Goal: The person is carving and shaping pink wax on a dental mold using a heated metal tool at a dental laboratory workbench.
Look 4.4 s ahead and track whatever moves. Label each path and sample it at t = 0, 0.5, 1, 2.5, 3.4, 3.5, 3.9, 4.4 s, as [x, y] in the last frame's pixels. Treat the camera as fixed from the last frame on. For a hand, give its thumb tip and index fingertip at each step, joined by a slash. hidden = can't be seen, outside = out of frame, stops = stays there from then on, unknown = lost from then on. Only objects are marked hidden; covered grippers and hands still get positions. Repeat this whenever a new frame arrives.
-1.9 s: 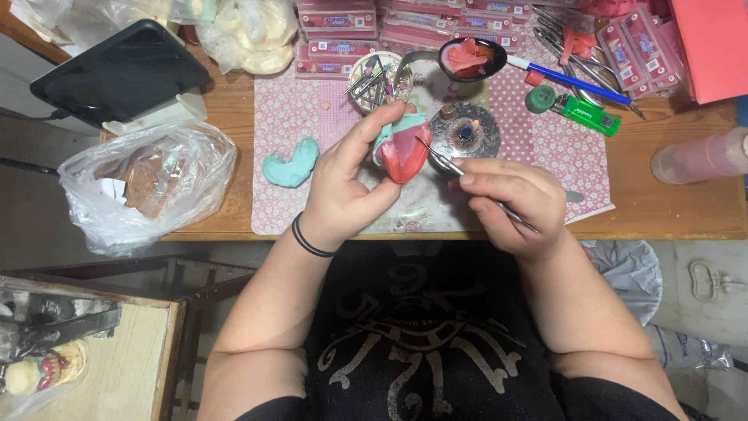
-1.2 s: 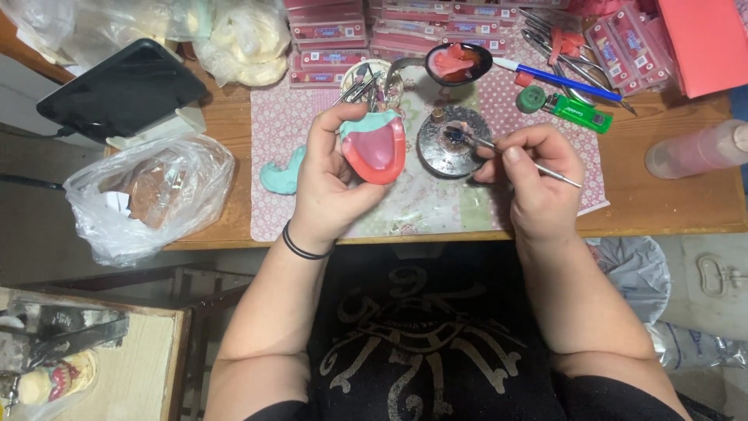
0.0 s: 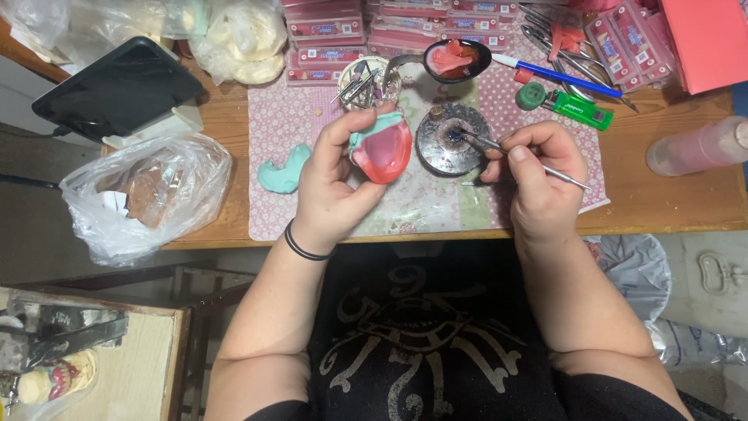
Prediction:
teal dental mold with pink wax: [380, 147] [389, 153] [391, 155] [391, 159] [372, 150] [368, 149] [377, 139] [386, 154]
metal wax carving tool: [519, 159] [444, 203] [449, 192] [457, 185] [541, 113] [557, 95] [538, 89] [479, 181]
left hand: [395, 171]/[374, 114] [391, 174]/[385, 125] [385, 177]/[387, 119] [383, 181]/[392, 123] [389, 173]/[364, 118] [393, 171]/[352, 95] [388, 173]/[368, 98] [388, 176]/[381, 119]
right hand: [513, 148]/[509, 148] [445, 223]/[430, 199] [448, 205]/[436, 193] [455, 199]/[445, 187] [524, 118]/[529, 101] [537, 91]/[536, 81] [533, 80]/[520, 78] [487, 186]/[471, 172]

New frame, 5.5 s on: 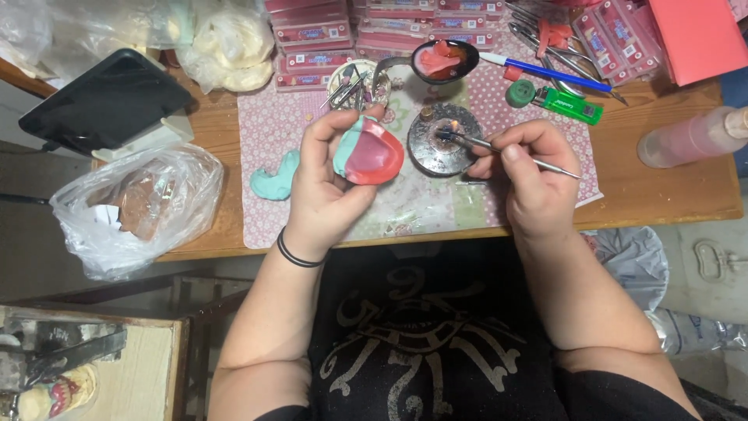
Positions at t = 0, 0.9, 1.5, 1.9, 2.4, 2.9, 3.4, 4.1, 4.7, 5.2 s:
teal dental mold with pink wax: [368, 151] [372, 151] [374, 152] [377, 156] [387, 170] [383, 170] [382, 168] [390, 171] [382, 168] [374, 162]
metal wax carving tool: [510, 153] [515, 153] [515, 155] [517, 168] [473, 187] [460, 197] [466, 190] [477, 186] [471, 198] [527, 88]
left hand: [383, 175]/[354, 117] [389, 175]/[353, 115] [381, 174]/[354, 117] [383, 178]/[361, 121] [388, 190]/[380, 138] [391, 185]/[376, 138] [386, 186]/[375, 133] [389, 195]/[384, 135] [391, 186]/[371, 122] [399, 189]/[362, 129]
right hand: [508, 146]/[500, 145] [513, 144]/[508, 142] [510, 146]/[508, 145] [506, 164]/[500, 161] [465, 198]/[452, 190] [456, 208]/[444, 197] [454, 202]/[446, 195] [470, 194]/[461, 189] [464, 208]/[455, 195] [528, 78]/[509, 72]

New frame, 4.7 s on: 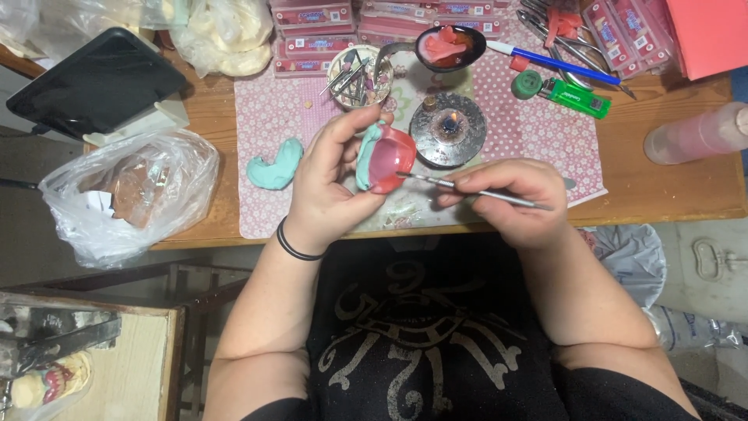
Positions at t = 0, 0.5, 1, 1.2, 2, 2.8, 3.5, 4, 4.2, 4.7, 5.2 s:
teal dental mold with pink wax: [385, 158] [376, 152] [377, 146] [381, 150] [378, 148] [372, 141] [387, 155] [388, 160] [386, 159] [387, 153] [385, 149]
metal wax carving tool: [476, 191] [537, 77] [516, 121] [474, 158] [477, 165] [526, 135] [478, 166] [484, 165] [476, 172] [463, 190] [486, 170]
left hand: [393, 177]/[374, 110] [401, 181]/[365, 117] [388, 169]/[364, 120] [387, 168]/[369, 126] [387, 166]/[365, 126] [386, 163]/[355, 108] [388, 177]/[379, 121] [395, 180]/[384, 127] [395, 180]/[379, 128] [394, 174]/[377, 127] [395, 168]/[373, 125]
right hand: [468, 201]/[459, 188] [539, 67]/[519, 60] [524, 124]/[505, 110] [480, 165]/[463, 152] [476, 177]/[461, 167] [521, 121]/[513, 125] [479, 175]/[463, 164] [481, 174]/[468, 164] [477, 180]/[463, 169] [464, 202]/[449, 185] [487, 183]/[474, 160]

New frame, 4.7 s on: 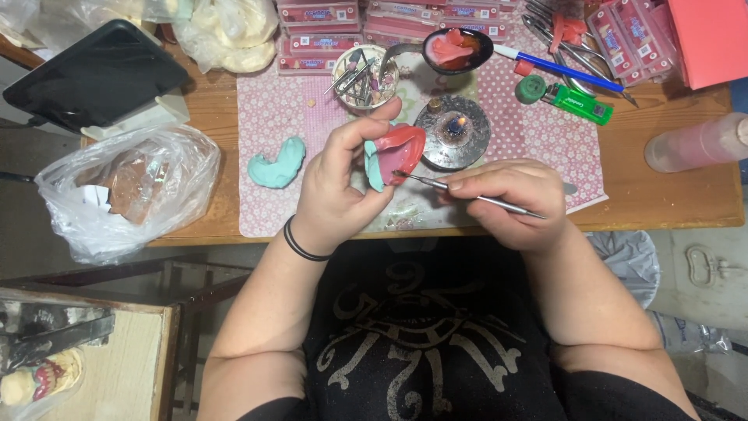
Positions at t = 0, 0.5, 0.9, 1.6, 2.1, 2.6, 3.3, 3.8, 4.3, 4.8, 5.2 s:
metal wax carving tool: [469, 194] [492, 175] [535, 90] [472, 182] [475, 185] [472, 187] [466, 187] [534, 88] [483, 169] [462, 182] [470, 176]
left hand: [399, 177]/[384, 130] [400, 171]/[380, 128] [397, 167]/[373, 125] [400, 161]/[377, 124] [395, 161]/[372, 124] stops
right hand: [470, 206]/[455, 189] [493, 188]/[481, 165] [537, 80]/[522, 73] [472, 188]/[459, 179] [477, 188]/[464, 180] [469, 192]/[460, 179] [468, 197]/[459, 181] [537, 77]/[527, 75] [490, 174]/[479, 163] [463, 195]/[453, 180] [472, 187]/[463, 175]

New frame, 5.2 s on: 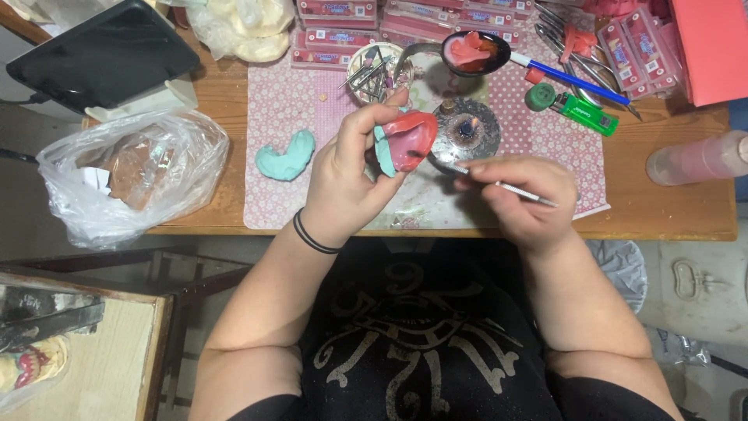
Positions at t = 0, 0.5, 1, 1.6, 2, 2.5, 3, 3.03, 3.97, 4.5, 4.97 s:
teal dental mold with pink wax: [404, 143] [409, 147] [402, 139] [379, 131] [382, 132] [385, 138] [393, 148] [392, 148] [418, 143] stops
metal wax carving tool: [483, 178] [500, 161] [554, 125] [579, 104] [542, 140] [543, 136] [538, 136] [539, 136] [560, 81] [504, 156] [566, 97]
left hand: [412, 163]/[392, 116] [414, 166]/[398, 124] [415, 168]/[392, 108] [410, 167]/[368, 81] [415, 175]/[376, 88] [407, 173]/[377, 88] [403, 196]/[391, 87] [403, 195]/[393, 86] [417, 182]/[420, 100] [415, 187]/[421, 108] [416, 185]/[418, 106]
right hand: [485, 188]/[476, 176] [504, 173]/[494, 158] [558, 134]/[545, 119] [585, 105]/[580, 98] [551, 136]/[539, 128] [555, 128]/[541, 125] [550, 126]/[538, 124] [550, 126]/[538, 124] [566, 70]/[555, 73] [518, 159]/[509, 149] [582, 96]/[560, 94]

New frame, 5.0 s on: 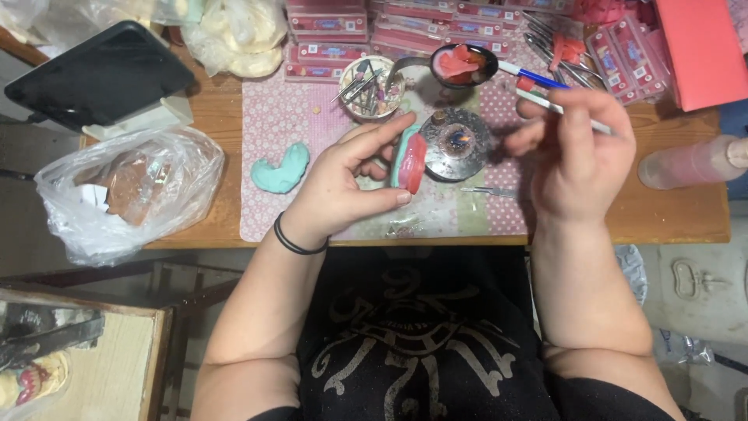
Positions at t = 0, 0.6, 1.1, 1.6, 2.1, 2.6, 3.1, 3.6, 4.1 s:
metal wax carving tool: [554, 109] [536, 133] [527, 152] [534, 140] [534, 148] [533, 151] [532, 153] [532, 154] [498, 183]
right hand: [570, 108]/[548, 106] [547, 127]/[527, 124] [540, 149]/[518, 142] [542, 126]/[527, 131] [536, 136]/[516, 138] [535, 141]/[518, 141] [533, 143]/[518, 142] [534, 143]/[519, 143] [498, 189]/[474, 181]

